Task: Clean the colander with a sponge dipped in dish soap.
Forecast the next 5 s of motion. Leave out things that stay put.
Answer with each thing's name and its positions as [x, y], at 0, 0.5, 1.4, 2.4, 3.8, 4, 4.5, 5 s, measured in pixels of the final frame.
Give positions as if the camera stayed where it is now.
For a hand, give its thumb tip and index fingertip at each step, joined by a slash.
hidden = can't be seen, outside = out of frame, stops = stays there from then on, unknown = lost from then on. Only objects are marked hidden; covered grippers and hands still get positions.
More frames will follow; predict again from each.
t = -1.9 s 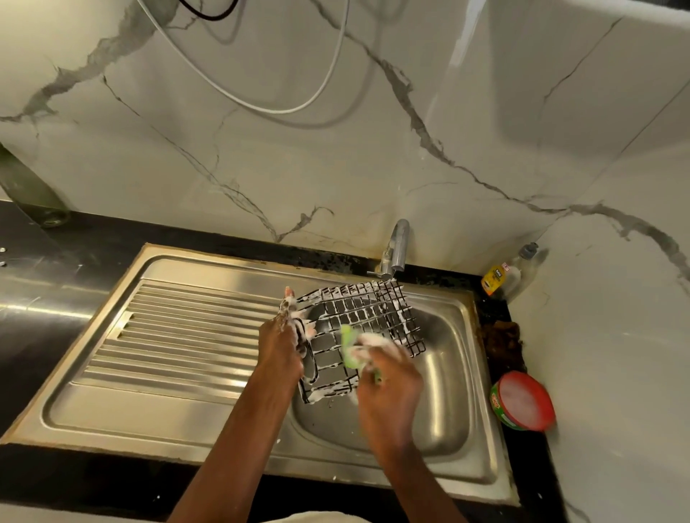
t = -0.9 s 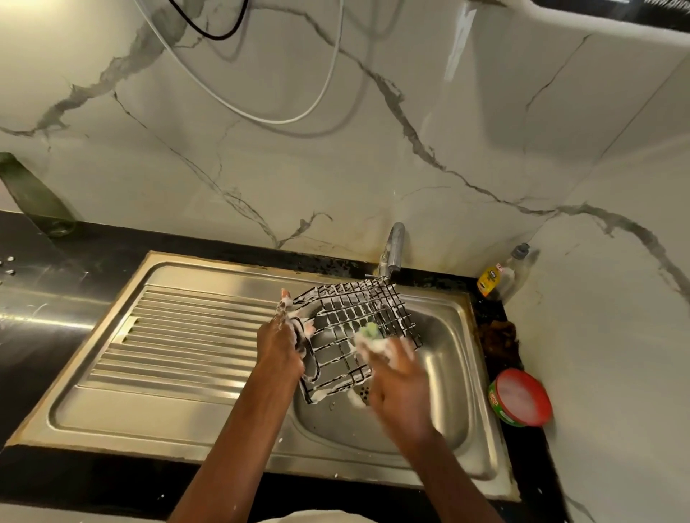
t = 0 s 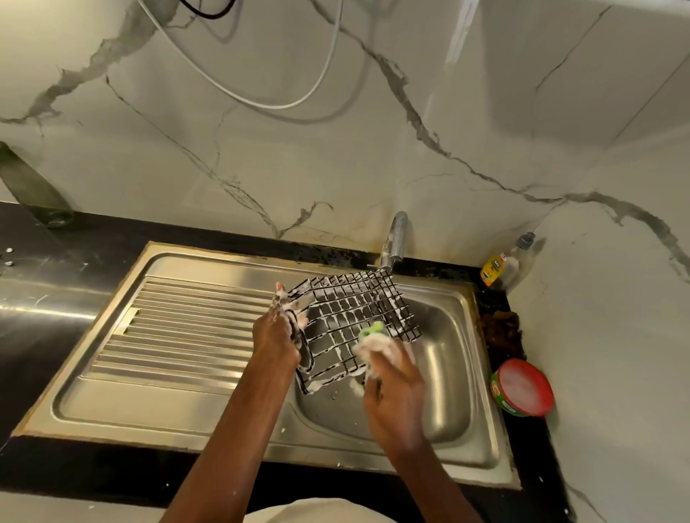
black wire basket colander: [346, 327] [344, 323] [348, 310] [332, 356] [347, 349] [346, 347] [341, 345] [334, 340]
green soapy sponge: [375, 339] [391, 330] [376, 334] [391, 322] [381, 338] [401, 327] [378, 335] [387, 331]
left hand: [293, 300]/[300, 310] [294, 295]/[302, 300] [283, 302]/[288, 292] [275, 315]/[281, 324] [287, 302]/[295, 315] [292, 303]/[298, 320] [283, 305]/[290, 322] [278, 304]/[286, 316]
right hand: [380, 370]/[358, 350] [407, 352]/[388, 328] [374, 356]/[375, 330] [396, 343]/[390, 312] [397, 377]/[377, 338] [409, 353]/[410, 320] [387, 374]/[373, 342] [396, 362]/[385, 333]

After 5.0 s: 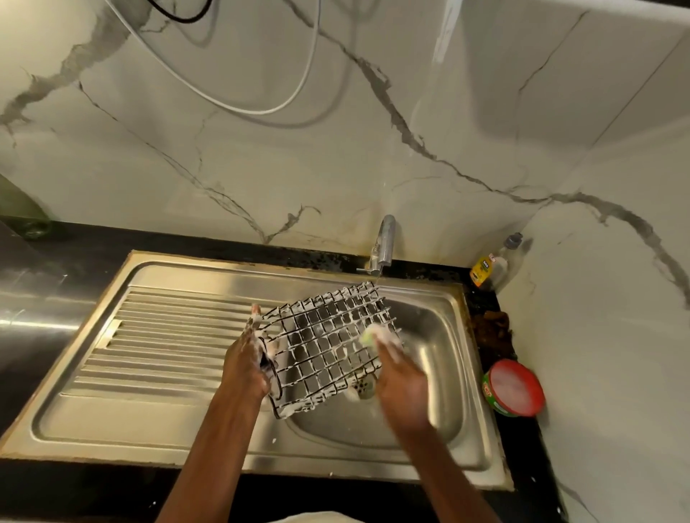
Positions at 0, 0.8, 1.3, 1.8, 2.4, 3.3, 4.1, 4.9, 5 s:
black wire basket colander: [323, 347] [334, 352] [335, 342] [337, 340] [332, 346] [329, 360] [339, 360] [347, 347] [349, 347]
green soapy sponge: [376, 338] [415, 347] [379, 366] [386, 367] [385, 340] [380, 313] [382, 324] [367, 367] [352, 374]
left hand: [266, 313]/[274, 324] [273, 313]/[280, 328] [271, 306]/[279, 321] [271, 304]/[283, 320] [271, 312]/[282, 325] [278, 323]/[282, 341] [292, 316]/[298, 336] [289, 322]/[296, 331] [291, 322]/[297, 329]
right hand: [386, 368]/[374, 340] [392, 392]/[399, 351] [392, 380]/[384, 365] [393, 375]/[378, 363] [395, 368]/[391, 334] [372, 334]/[368, 300] [375, 359]/[372, 320] [378, 406]/[353, 371] [377, 402]/[350, 376]

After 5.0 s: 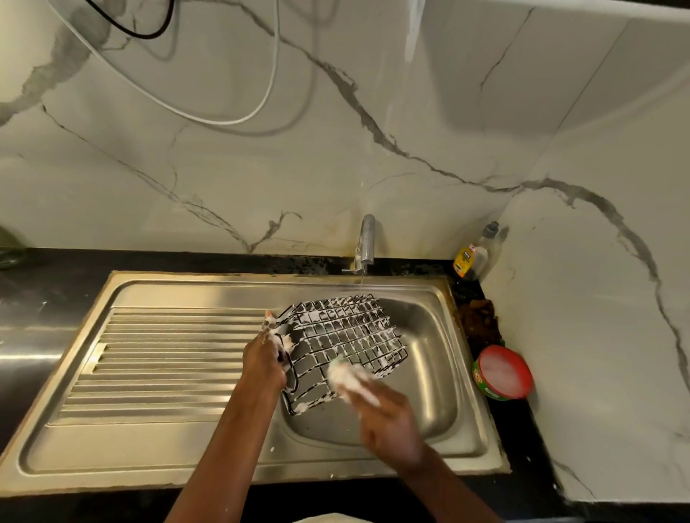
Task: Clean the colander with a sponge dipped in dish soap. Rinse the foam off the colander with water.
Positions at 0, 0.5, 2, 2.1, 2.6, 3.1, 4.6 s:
black wire basket colander: [339, 348] [340, 362] [352, 324] [354, 327] [353, 334] [356, 330] [351, 327]
green soapy sponge: [343, 374] [500, 360] [498, 373] stops
left hand: [279, 329]/[285, 335] [290, 335]/[296, 339] [345, 287]/[342, 295] [348, 288]/[345, 295] [349, 293]/[346, 299] [353, 286]/[353, 295] [361, 263]/[353, 291]
right hand: [369, 399]/[340, 376] [506, 366]/[508, 360] [355, 282]/[353, 266] [357, 274]/[356, 266] [361, 271]/[356, 272] [358, 273]/[356, 265] [367, 288]/[361, 281]

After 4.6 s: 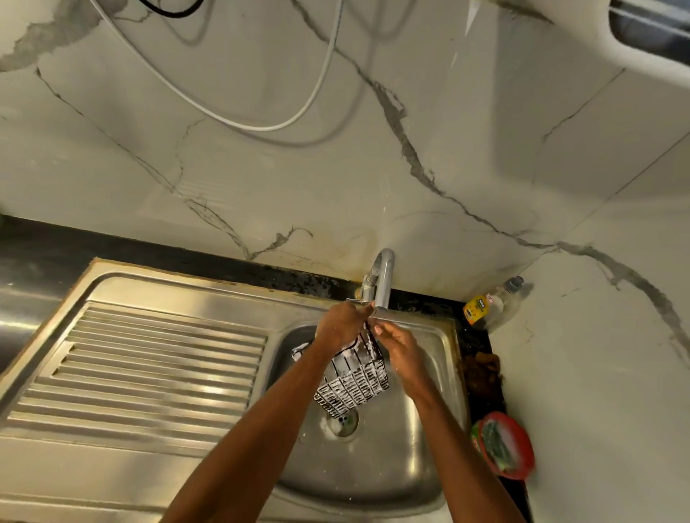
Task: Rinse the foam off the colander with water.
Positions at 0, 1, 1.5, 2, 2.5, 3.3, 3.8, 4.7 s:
black wire basket colander: [349, 373] [343, 353] [339, 350] [335, 349] [335, 351] [331, 343] [401, 394] [387, 392]
left hand: [371, 302]/[357, 332] [333, 275]/[330, 311] [330, 277]/[324, 308] [328, 280]/[323, 307] [326, 284]/[319, 312] [311, 277]/[307, 297] [376, 312]/[377, 321] [400, 325]/[386, 326]
right hand: [375, 334]/[368, 323] [385, 313]/[370, 315] [388, 327]/[377, 318] [366, 328]/[359, 306] [369, 331]/[361, 314] [377, 339]/[384, 318] [422, 363]/[452, 396] [395, 340]/[415, 343]

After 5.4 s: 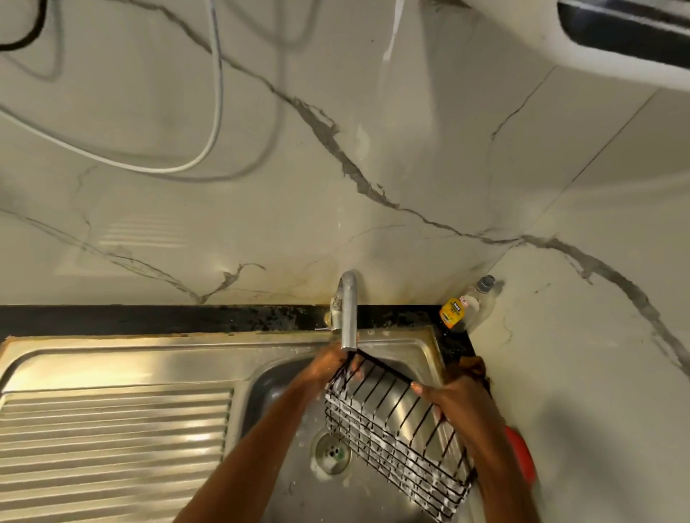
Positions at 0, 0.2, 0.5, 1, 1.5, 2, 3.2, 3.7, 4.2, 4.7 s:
black wire basket colander: [399, 431] [398, 426] [387, 430] [382, 430] [383, 423] [377, 428] [359, 405] [372, 418] stops
left hand: [352, 346]/[360, 363] [378, 347]/[373, 356] [387, 342]/[387, 348] [338, 352]/[349, 353] [341, 351]/[355, 355] [340, 341]/[345, 360] [341, 348]/[354, 351] [363, 347]/[358, 372] [351, 349]/[351, 376] [359, 347]/[356, 368]
right hand: [414, 379]/[439, 408] [418, 392]/[437, 427] [399, 365]/[400, 393] [405, 363]/[403, 394] [401, 358]/[397, 390] [408, 363]/[401, 397] [349, 360]/[351, 366] [370, 360]/[387, 388] [353, 367]/[374, 392] [357, 363]/[380, 393]

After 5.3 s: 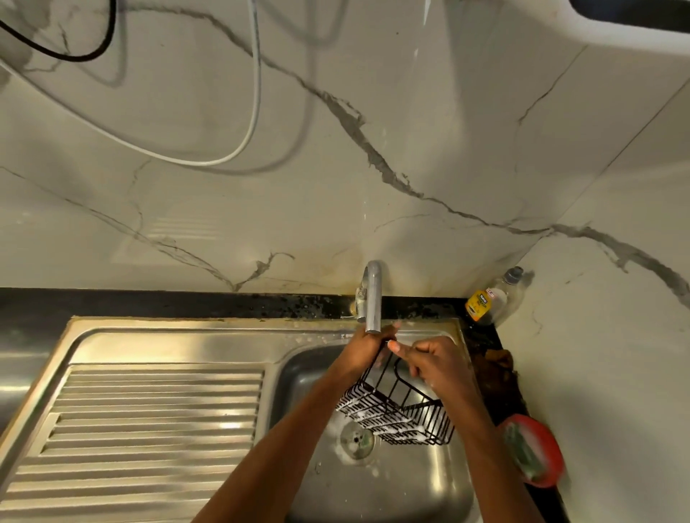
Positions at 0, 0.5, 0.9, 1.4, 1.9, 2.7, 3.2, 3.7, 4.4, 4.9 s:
black wire basket colander: [396, 401] [413, 392] [399, 398] [400, 387] [395, 393] [402, 387] [406, 382] [425, 408] [382, 386] [377, 386]
left hand: [398, 329]/[386, 352] [403, 328]/[405, 345] [384, 337]/[386, 352] [378, 335]/[381, 344] [381, 339]/[388, 344] [380, 334]/[379, 329] [368, 325]/[372, 340] [391, 340]/[386, 353] [381, 330]/[392, 331] [376, 345]/[377, 351]
right hand: [390, 342]/[411, 374] [426, 333]/[448, 373] [413, 338]/[434, 376] [411, 330]/[434, 367] [406, 333]/[426, 372] [421, 335]/[436, 377] [433, 325]/[460, 368] [472, 343]/[457, 364] [410, 340]/[402, 338] [402, 340]/[389, 350]

